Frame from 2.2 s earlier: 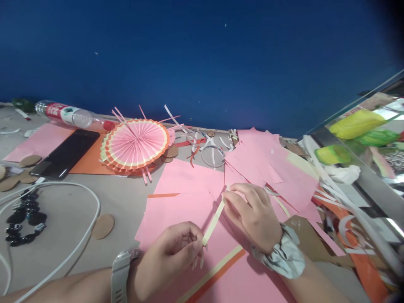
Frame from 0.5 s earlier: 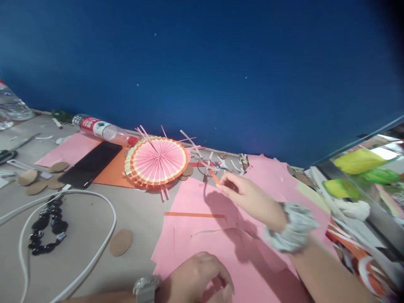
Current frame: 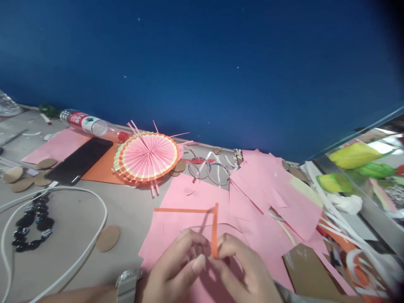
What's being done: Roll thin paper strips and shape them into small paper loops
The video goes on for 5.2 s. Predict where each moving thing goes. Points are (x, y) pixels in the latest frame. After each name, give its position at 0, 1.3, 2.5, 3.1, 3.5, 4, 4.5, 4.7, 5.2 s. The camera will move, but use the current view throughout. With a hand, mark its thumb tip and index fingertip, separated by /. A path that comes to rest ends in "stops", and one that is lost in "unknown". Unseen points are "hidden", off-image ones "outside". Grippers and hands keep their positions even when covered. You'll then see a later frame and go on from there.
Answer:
orange paper strip: (215, 231) (231, 234) hidden (216, 259) (221, 256) (222, 252) (210, 218) (207, 218) (206, 220)
left hand: (218, 255)/(222, 254) (216, 272)/(206, 282) (219, 259)/(207, 281) (212, 262)/(208, 278) (215, 254)/(215, 273) (220, 266)/(213, 283) (209, 248)/(216, 246) (210, 248)/(214, 262) (211, 250)/(214, 267)
right hand: (226, 247)/(231, 260) (235, 236)/(239, 253) (227, 255)/(228, 266) (231, 245)/(237, 255) (241, 241)/(243, 255) (239, 239)/(241, 247) (228, 251)/(215, 235) (225, 245)/(216, 236) (226, 248)/(217, 240)

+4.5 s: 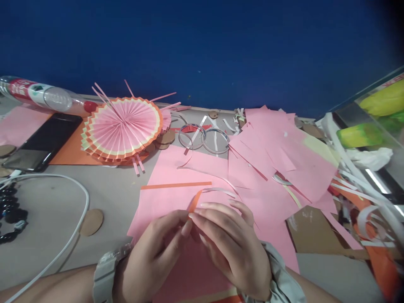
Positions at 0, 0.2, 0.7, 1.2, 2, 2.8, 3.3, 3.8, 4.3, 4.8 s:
left hand: (199, 225)/(208, 221) (202, 224)/(206, 236) (202, 226)/(207, 241) (203, 224)/(204, 240) stops
right hand: (220, 226)/(204, 213) (218, 220)/(207, 212) (219, 222)/(207, 217) (218, 225)/(207, 221) (221, 225)/(206, 218) stops

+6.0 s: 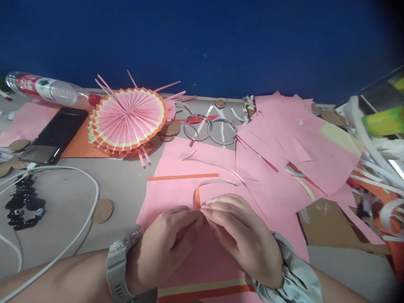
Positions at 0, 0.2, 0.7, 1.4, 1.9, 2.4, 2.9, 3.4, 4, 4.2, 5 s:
left hand: (209, 219)/(209, 235) (209, 223)/(211, 234) (207, 215)/(208, 228) (205, 214)/(208, 227) (205, 213)/(210, 227) (206, 216)/(208, 230) (204, 222)/(208, 234) (199, 225)/(207, 233) (207, 230)/(216, 234) (205, 229)/(214, 236) (207, 223)/(213, 230)
right hand: (225, 216)/(213, 212) (227, 216)/(215, 211) (225, 218)/(211, 204) (227, 220)/(212, 205) (226, 219)/(211, 205) (226, 218)/(212, 208) (227, 219)/(212, 212) (224, 214)/(214, 210) (228, 222)/(215, 218) (229, 219)/(216, 217) (229, 212)/(220, 211)

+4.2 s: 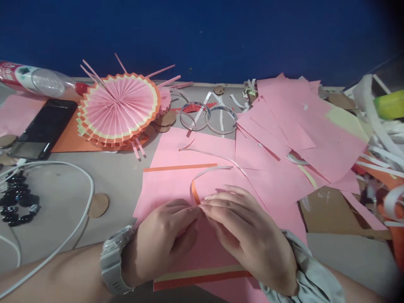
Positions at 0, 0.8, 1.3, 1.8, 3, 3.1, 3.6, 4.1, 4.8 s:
orange paper strip: (194, 180) (192, 179) (190, 175) (193, 169) (192, 165) (191, 165) (195, 169) (196, 166) (197, 165)
left hand: (202, 221)/(212, 227) (204, 215)/(210, 221) (202, 206)/(209, 212) (204, 197)/(210, 204) (201, 194)/(208, 198) (201, 194)/(208, 199) (202, 196)/(213, 197) (203, 192)/(215, 192) (204, 191)/(215, 194)
right hand: (226, 211)/(213, 208) (226, 204)/(218, 203) (224, 204)/(212, 199) (228, 212)/(204, 196) (224, 207)/(202, 191) (224, 206)/(202, 190) (223, 200)/(208, 193) (228, 203)/(205, 188) (224, 202)/(204, 186)

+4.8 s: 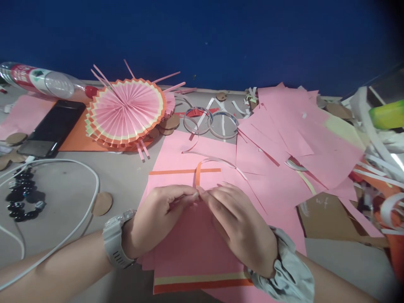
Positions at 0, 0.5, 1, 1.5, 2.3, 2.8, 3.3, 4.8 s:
left hand: (207, 192)/(217, 195) (204, 196)/(218, 191) (204, 196)/(219, 193) (207, 192)/(219, 195) (201, 199)/(211, 203) (203, 200)/(211, 204) (205, 195)/(218, 193) (207, 192)/(216, 195)
right hand: (225, 203)/(207, 187) (225, 204)/(210, 192) (223, 205)/(209, 195) (225, 205)/(209, 195) (224, 208)/(207, 195) (227, 207)/(212, 196) (226, 206)/(212, 188) (225, 206)/(209, 186)

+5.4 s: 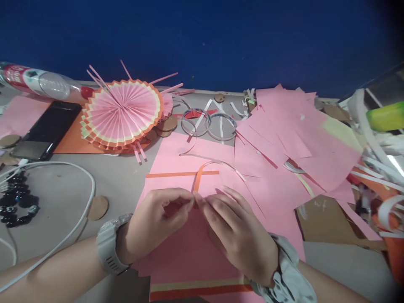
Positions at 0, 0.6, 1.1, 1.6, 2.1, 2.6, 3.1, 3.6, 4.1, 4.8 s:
orange paper strip: (200, 170) (200, 168) (202, 168) (203, 171) (205, 170) (196, 172) (194, 172) (194, 171) (195, 170) (191, 174)
left hand: (196, 202)/(210, 204) (200, 198)/(212, 202) (196, 201)/(203, 205) (200, 208)/(209, 209) (199, 209)/(211, 208) (202, 203)/(210, 204) (205, 201)/(212, 209) (206, 198)/(217, 202) (204, 198)/(211, 205) (202, 206)/(210, 209)
right hand: (222, 211)/(208, 200) (221, 213)/(204, 200) (227, 214)/(208, 197) (220, 208)/(216, 207) (219, 204)/(217, 203) (222, 204)/(213, 200) (223, 205)/(212, 204) (223, 206)/(208, 198) (224, 205)/(208, 201) (218, 206)/(211, 207)

